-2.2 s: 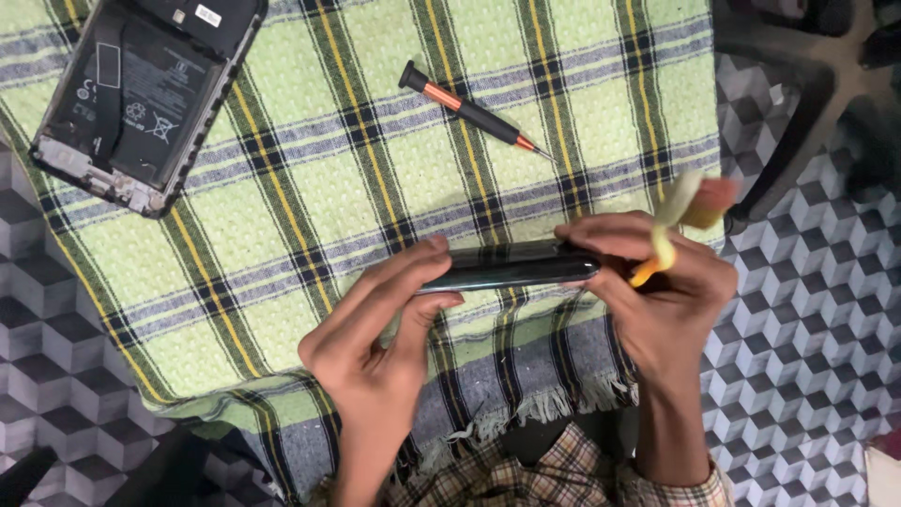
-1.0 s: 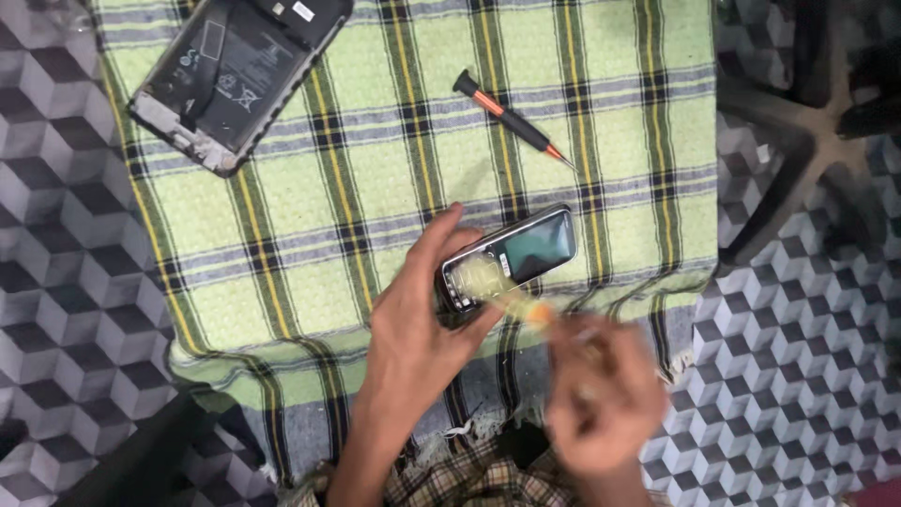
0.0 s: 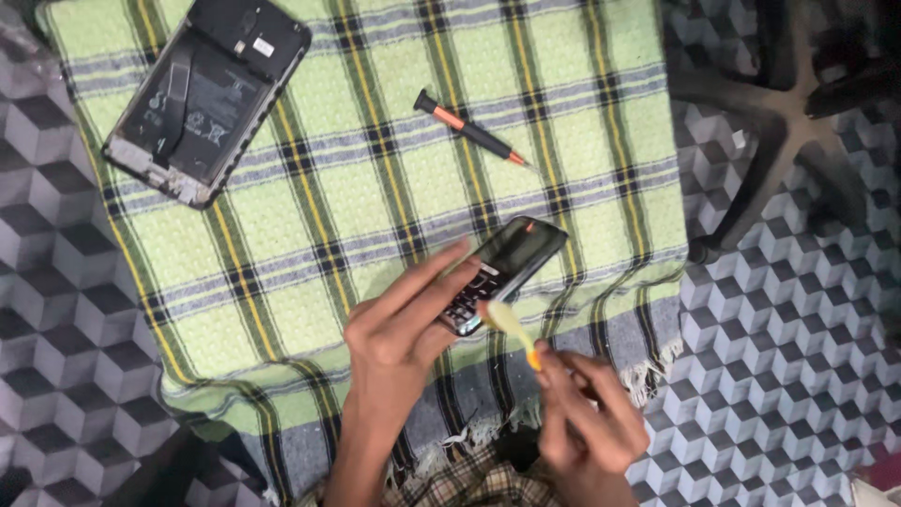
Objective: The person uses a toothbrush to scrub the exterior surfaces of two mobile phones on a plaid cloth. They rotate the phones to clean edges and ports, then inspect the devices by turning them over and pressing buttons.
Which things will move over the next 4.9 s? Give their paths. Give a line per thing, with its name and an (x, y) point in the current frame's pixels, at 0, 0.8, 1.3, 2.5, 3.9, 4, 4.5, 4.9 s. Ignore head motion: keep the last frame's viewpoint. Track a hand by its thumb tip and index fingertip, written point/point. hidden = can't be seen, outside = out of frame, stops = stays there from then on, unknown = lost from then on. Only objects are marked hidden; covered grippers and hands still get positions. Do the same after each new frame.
yellow and orange toothbrush: (535, 359) (518, 343) (590, 294) (565, 330) (586, 324) (583, 325) (578, 313) (576, 287)
left hand: (488, 307)/(475, 262) (490, 291)/(476, 257) (491, 291)/(475, 257) (486, 294)/(470, 265) (486, 288)/(468, 260) (488, 288)/(470, 259) (486, 287)/(466, 258) (480, 288)/(465, 268)
right hand: (563, 357)/(559, 336) (544, 355)/(530, 336) (581, 314)/(580, 287) (590, 338)/(588, 310) (595, 341)/(598, 316) (591, 342)/(599, 313) (591, 324)/(594, 301) (586, 317)/(590, 285)

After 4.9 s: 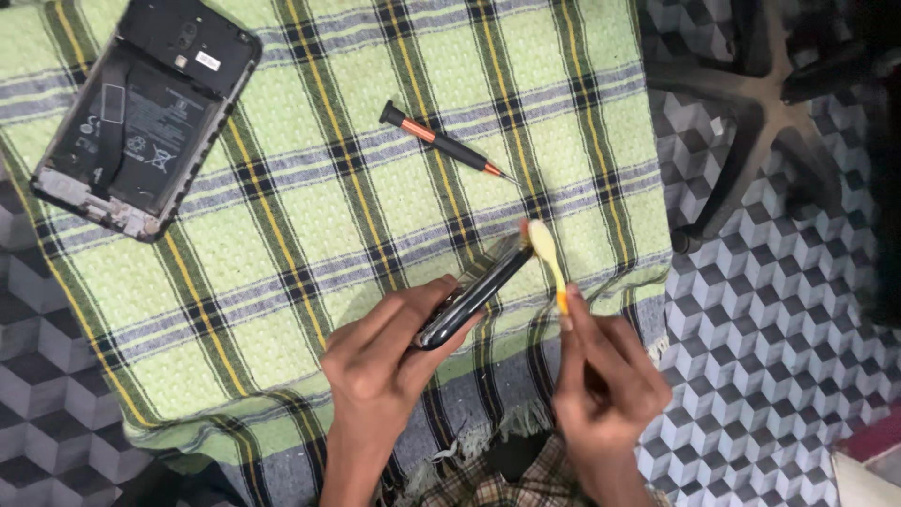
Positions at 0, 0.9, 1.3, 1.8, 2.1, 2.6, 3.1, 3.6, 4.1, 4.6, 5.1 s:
black keypad phone: (476, 290) (471, 284) (467, 269) (462, 260) (456, 260) (462, 262) (461, 259) (448, 253) (451, 261) (475, 265) (473, 264)
yellow and orange toothbrush: (563, 301) (499, 371) (512, 317) (513, 317) (511, 326) (478, 357) (485, 329) (551, 284) (548, 299) (494, 334) (497, 356)
left hand: (463, 311)/(446, 290) (462, 315)/(430, 262) (471, 327)/(435, 261) (468, 311)/(423, 240) (464, 310)/(423, 240) (462, 317)/(428, 241) (465, 314)/(423, 239) (471, 326)/(409, 242) (481, 324)/(414, 247) (484, 309)/(422, 273) (460, 298)/(434, 266)
right hand: (574, 332)/(578, 300) (517, 347)/(524, 347) (531, 340)/(530, 338) (547, 362)/(531, 333) (536, 354)/(522, 331) (520, 375)/(498, 339) (527, 375)/(510, 333) (556, 324)/(553, 296) (560, 331)/(545, 323) (517, 355)/(517, 327) (527, 368)/(513, 346)

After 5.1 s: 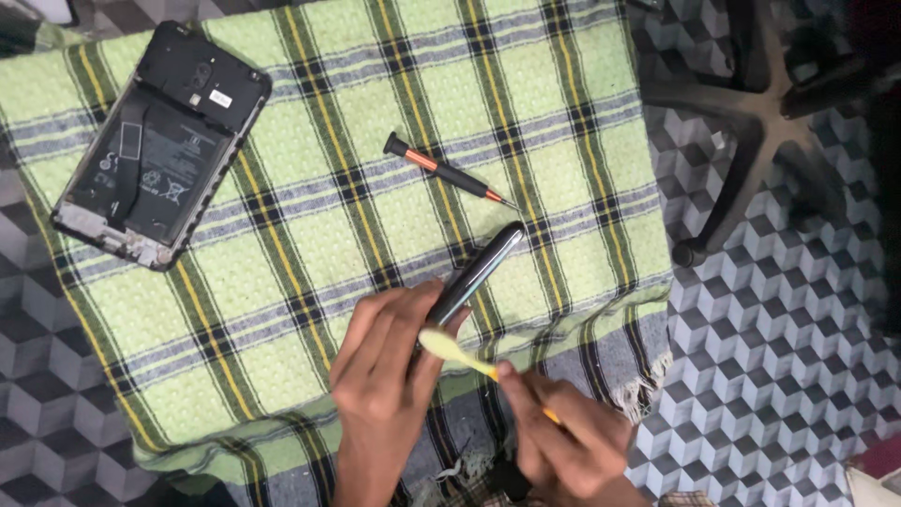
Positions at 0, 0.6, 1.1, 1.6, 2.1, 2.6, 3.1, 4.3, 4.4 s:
black keypad phone: (472, 283) (472, 289) (474, 334) (504, 338) (511, 329) (511, 335) (503, 331) (484, 330) (490, 330)
yellow and orange toothbrush: (497, 373) (495, 382) (560, 426) (552, 442) (562, 421) (605, 423) (602, 412) (607, 382) (593, 420)
left hand: (459, 316)/(433, 285) (461, 317)/(442, 278) (475, 371)/(466, 344) (541, 393)/(520, 341) (536, 380)/(529, 333) (545, 373)/(531, 337) (544, 368)/(528, 331) (523, 369)/(515, 343) (515, 378)/(510, 345)
right hand: (527, 384)/(512, 363) (517, 374)/(516, 367) (569, 446)/(563, 421) (569, 462)/(571, 447) (583, 451)/(583, 423) (609, 435)/(607, 424) (612, 430)/(615, 406) (626, 405)/(632, 381) (586, 428)/(584, 433)

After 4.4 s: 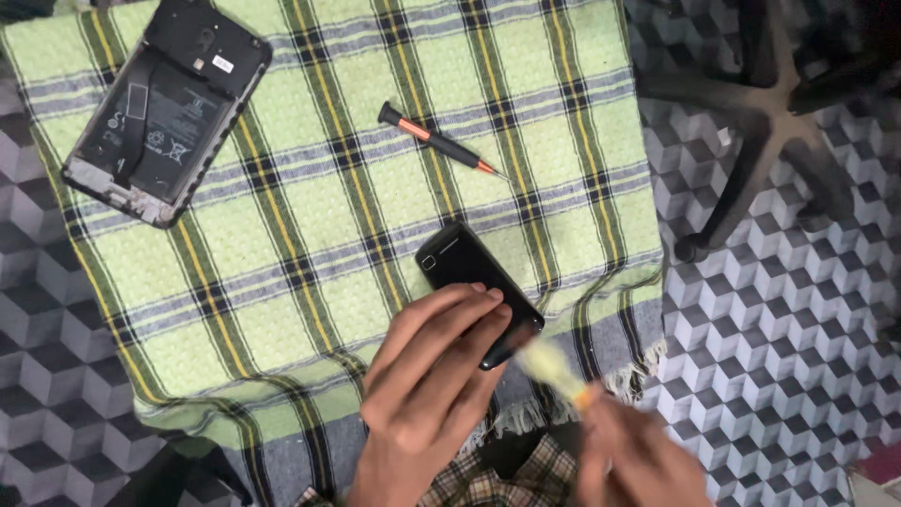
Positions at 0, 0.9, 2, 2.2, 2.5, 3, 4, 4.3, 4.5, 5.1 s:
black keypad phone: (480, 296) (461, 287) (415, 283) (465, 324) (447, 338) (495, 336) (401, 311) (379, 305) (382, 292) (388, 302)
yellow and orange toothbrush: (584, 397) (547, 397) (567, 348) (581, 347) (545, 409) (560, 399) (508, 340) (440, 369) (431, 355) (433, 336)
left hand: (504, 344)/(498, 309) (477, 340)/(488, 302) (457, 325)/(388, 226) (480, 367)/(471, 252) (462, 351)/(487, 297) (462, 361)/(516, 298) (338, 288)/(415, 235) (264, 299)/(367, 215) (282, 275)/(376, 210) (305, 253)/(391, 213)
right hand: (577, 406)/(575, 409) (576, 418)/(566, 392) (584, 377)/(588, 343) (592, 386)/(595, 344) (559, 417)/(551, 377) (580, 426)/(576, 390) (533, 375)/(525, 335) (473, 400)/(437, 357) (469, 384)/(444, 360) (468, 373)/(440, 334)

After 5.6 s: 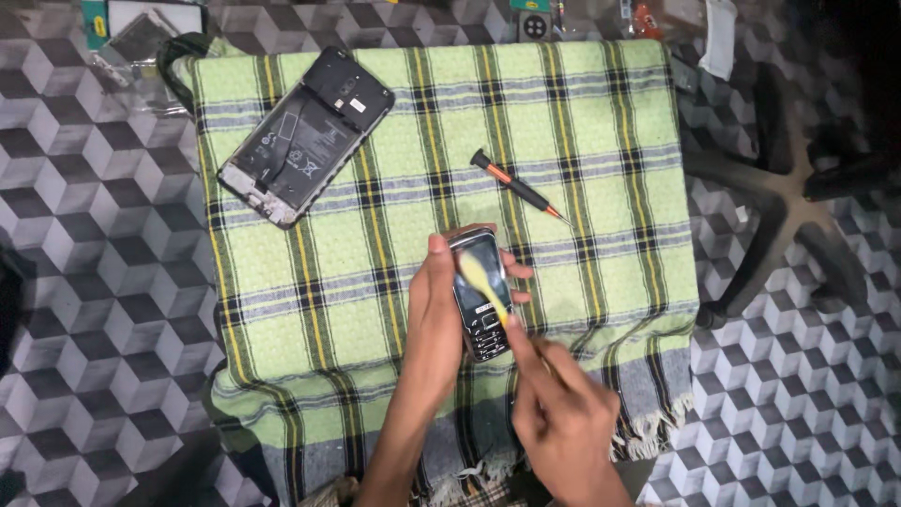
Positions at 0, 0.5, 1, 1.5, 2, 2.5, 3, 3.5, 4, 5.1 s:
yellow and orange toothbrush: (505, 318) (513, 302) (538, 331) (524, 336) (533, 330) (538, 334) (521, 341) (527, 345) (531, 353) (516, 356)
left hand: (432, 238)/(494, 235) (445, 232)/(507, 248) (485, 260)/(500, 220) (456, 244)/(503, 219) (466, 242)/(512, 226) (468, 238)/(516, 225) (469, 238)/(515, 224) (466, 234)/(514, 224) (470, 235)/(516, 225) (454, 237)/(507, 234)
right hand: (536, 370)/(515, 326) (539, 360)/(524, 310) (559, 370)/(549, 337) (539, 373)/(538, 337) (551, 373)/(546, 332) (555, 372)/(550, 335) (544, 387)/(533, 341) (546, 393)/(533, 349) (554, 386)/(538, 345) (547, 388)/(528, 351)

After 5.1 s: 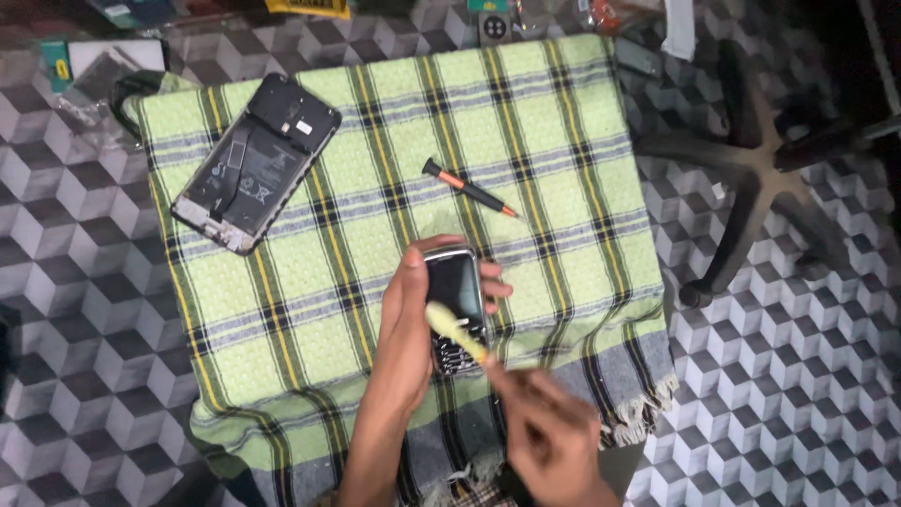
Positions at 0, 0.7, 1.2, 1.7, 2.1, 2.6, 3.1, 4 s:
black keypad phone: (455, 310) (436, 335) (435, 318) (434, 322) (434, 317) (452, 377) (500, 472) (447, 264)
yellow and orange toothbrush: (487, 361) (522, 353) (528, 382) (542, 347) (539, 339) (573, 438) outside (552, 244)
left hand: (409, 249)/(465, 241) (412, 236)/(451, 303) (403, 225)/(447, 286) (402, 229)/(443, 293) (395, 229)/(440, 296) (357, 328)/(426, 343) (535, 505)/(535, 485) (440, 262)/(426, 227)
right hand: (519, 389)/(498, 355) (551, 334)/(520, 339) (542, 379)/(522, 379) (561, 352)/(543, 355) (562, 353)/(547, 336) (506, 413)/(523, 399) (626, 503)/(616, 488) (471, 299)/(468, 249)

